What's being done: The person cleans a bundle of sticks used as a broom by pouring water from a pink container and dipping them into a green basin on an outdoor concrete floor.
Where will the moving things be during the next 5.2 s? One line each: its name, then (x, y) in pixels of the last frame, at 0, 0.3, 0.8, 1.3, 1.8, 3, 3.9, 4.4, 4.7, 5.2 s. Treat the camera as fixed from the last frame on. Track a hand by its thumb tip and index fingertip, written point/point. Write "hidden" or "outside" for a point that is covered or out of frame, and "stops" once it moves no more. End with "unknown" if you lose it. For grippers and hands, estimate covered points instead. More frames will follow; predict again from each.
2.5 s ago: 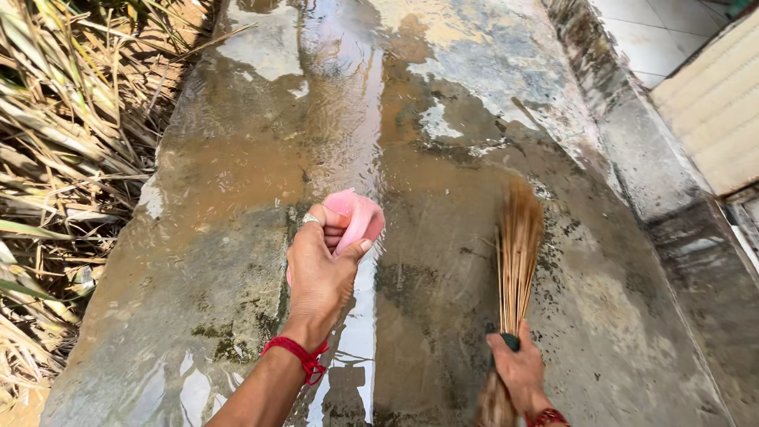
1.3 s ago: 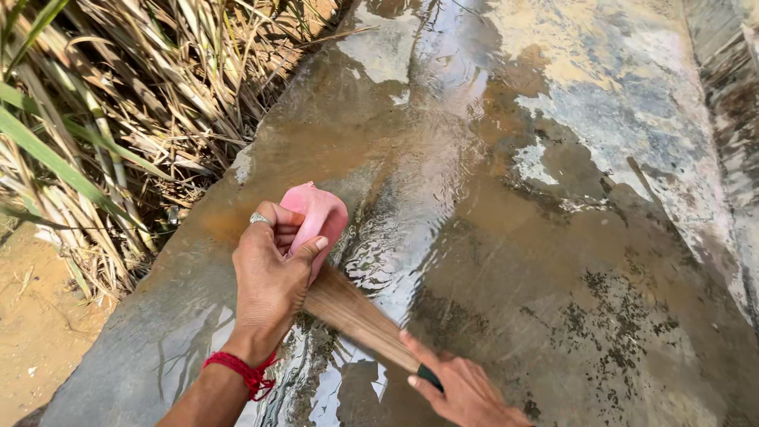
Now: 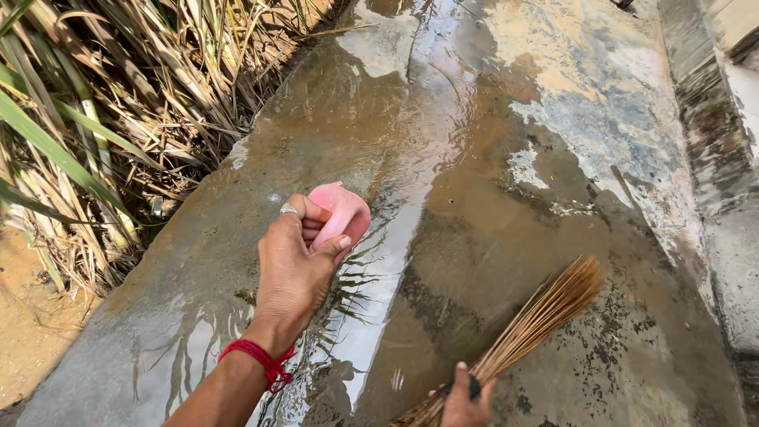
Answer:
pink plastic jug: (338, 218) (316, 199) (301, 185) (246, 194) (194, 231) outside hidden outside outside hidden
stick broom with dark green band: (510, 346) (345, 296) (494, 306) (348, 267) (357, 301) outside outside outside outside outside
left hand: (346, 239)/(332, 223) (326, 217)/(313, 201) (315, 203)/(294, 185) (262, 211)/(242, 192) (208, 246)/(183, 233) unknown
right hand: (464, 363)/(498, 380) (326, 356)/(357, 323) (460, 315)/(498, 318) (352, 301)/(365, 268) (340, 366)/(373, 332) outside outside outside outside outside

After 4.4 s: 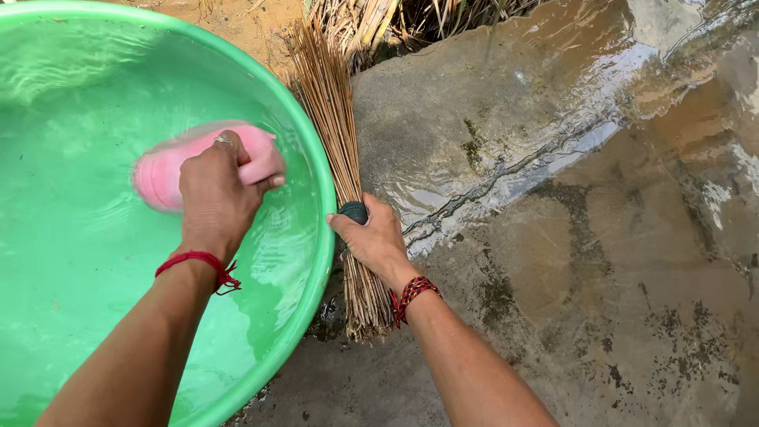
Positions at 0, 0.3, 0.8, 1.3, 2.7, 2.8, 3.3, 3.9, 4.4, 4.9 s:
pink plastic jug: (196, 166) (259, 140) (432, 52) (623, 54) (744, 150) (739, 156) outside outside outside outside
stick broom with dark green band: (346, 184) (386, 168) (538, 108) (621, 172) (631, 215) (647, 231) (746, 356) outside (697, 369) (668, 280)
left hand: (279, 176)/(243, 171) (264, 96)/(236, 123) outside (702, 38)/(658, 28) outside/(755, 138) outside/(748, 144) outside outside outside outside
right hand: (332, 220)/(347, 220) (369, 209)/(375, 207) (512, 140)/(514, 140) (620, 199)/(622, 184) (616, 241)/(638, 230) (630, 260)/(651, 253) (715, 369)/(748, 377) outside (662, 352)/(679, 378) (655, 320)/(673, 307)

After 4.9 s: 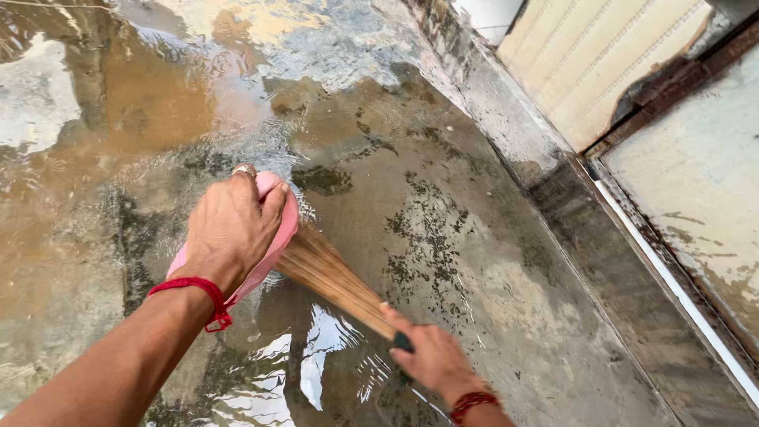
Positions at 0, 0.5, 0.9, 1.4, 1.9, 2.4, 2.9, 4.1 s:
pink plastic jug: (255, 237) (168, 251) (93, 309) (91, 369) outside outside outside outside
stick broom with dark green band: (356, 302) (367, 279) (215, 333) (334, 321) (220, 340) (140, 386) (182, 275) (256, 280)
left hand: (279, 182)/(252, 196) (163, 191)/(142, 214) (96, 254)/(78, 266) (79, 300)/(58, 322) outside outside outside outside
right hand: (399, 356)/(389, 308) (345, 306)/(364, 282) (249, 384)/(248, 327) (304, 363)/(345, 330) (249, 386)/(249, 328) outside/(176, 388) (222, 312)/(202, 263) (259, 330)/(275, 275)

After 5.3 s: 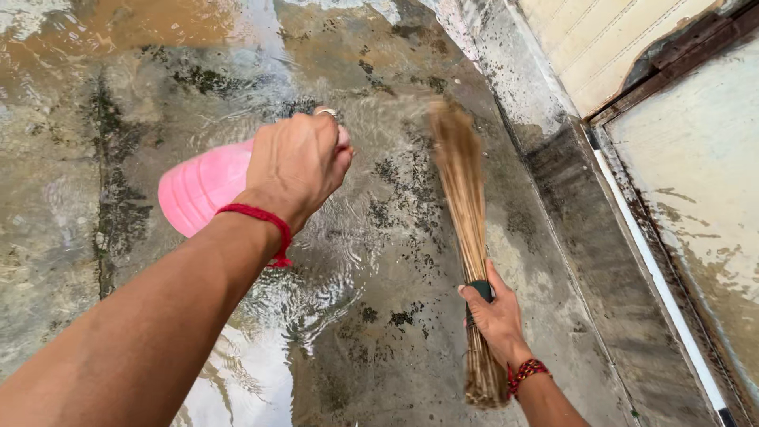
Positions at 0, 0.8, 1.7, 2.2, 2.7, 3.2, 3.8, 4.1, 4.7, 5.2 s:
pink plastic jug: (231, 180) (240, 188) outside outside hidden outside outside outside outside outside
stick broom with dark green band: (472, 249) (307, 242) (137, 421) (191, 411) outside outside outside outside outside outside
left hand: (343, 149)/(324, 154) (232, 159)/(225, 165) outside unknown
right hand: (459, 288)/(490, 257) (345, 297)/(342, 247) outside/(177, 399) outside/(222, 404) outside outside outside outside outside outside

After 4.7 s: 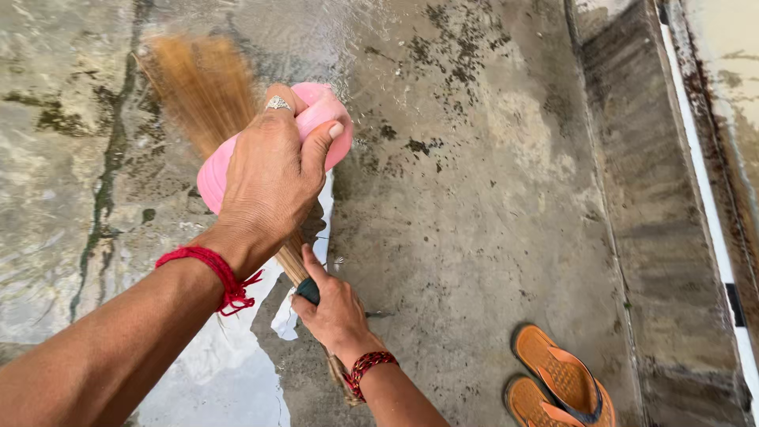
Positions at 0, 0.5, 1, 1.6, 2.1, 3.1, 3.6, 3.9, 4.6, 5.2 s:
pink plastic jug: (282, 142) (59, 150) outside hidden outside outside hidden hidden hidden outside
stick broom with dark green band: (279, 237) (406, 205) (32, 321) outside outside outside outside outside outside outside
left hand: (335, 122)/(304, 117) (53, 119)/(21, 129) outside unknown
right hand: (297, 295)/(312, 241) (381, 253)/(416, 223) (101, 384)/(99, 300) outside outside outside outside outside outside outside

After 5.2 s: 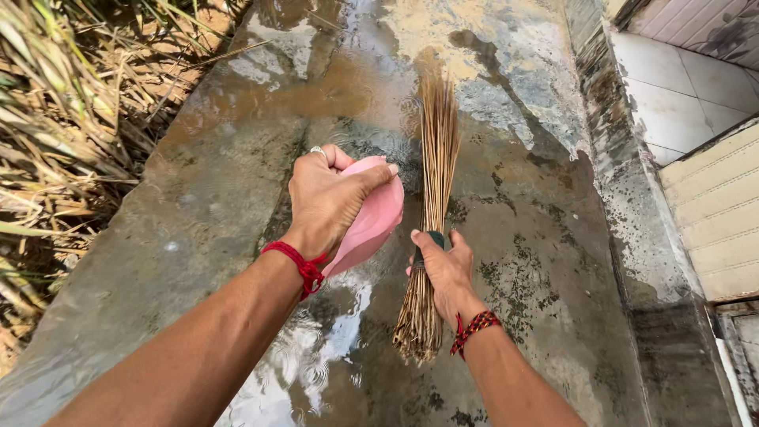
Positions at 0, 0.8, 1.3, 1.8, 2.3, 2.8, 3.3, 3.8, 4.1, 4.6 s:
pink plastic jug: (365, 216) (510, 137) (481, 120) (381, 120) (284, 128) (246, 134) (170, 140) (156, 158) (167, 151) (280, 184)
stick broom with dark green band: (434, 216) (522, 242) (464, 220) (487, 228) (354, 197) (388, 228) (297, 213) (277, 250) (253, 252) (471, 257)
left hand: (389, 169)/(358, 182) (557, 92)/(543, 88) (519, 54)/(497, 60) (399, 41)/(383, 57) (283, 46)/(268, 61) (232, 45)/(215, 64) (187, 47)/(160, 60) (180, 63)/(139, 64) (196, 62)/(151, 60) (315, 110)/(280, 108)
right hand: (412, 232)/(430, 233) (495, 270)/(534, 264) (453, 237)/(470, 216) (456, 240)/(488, 240) (361, 232)/(371, 200) (367, 244)/(394, 222) (343, 259)/(333, 217) (312, 294)/(308, 252) (338, 286)/(319, 248) (452, 262)/(484, 263)

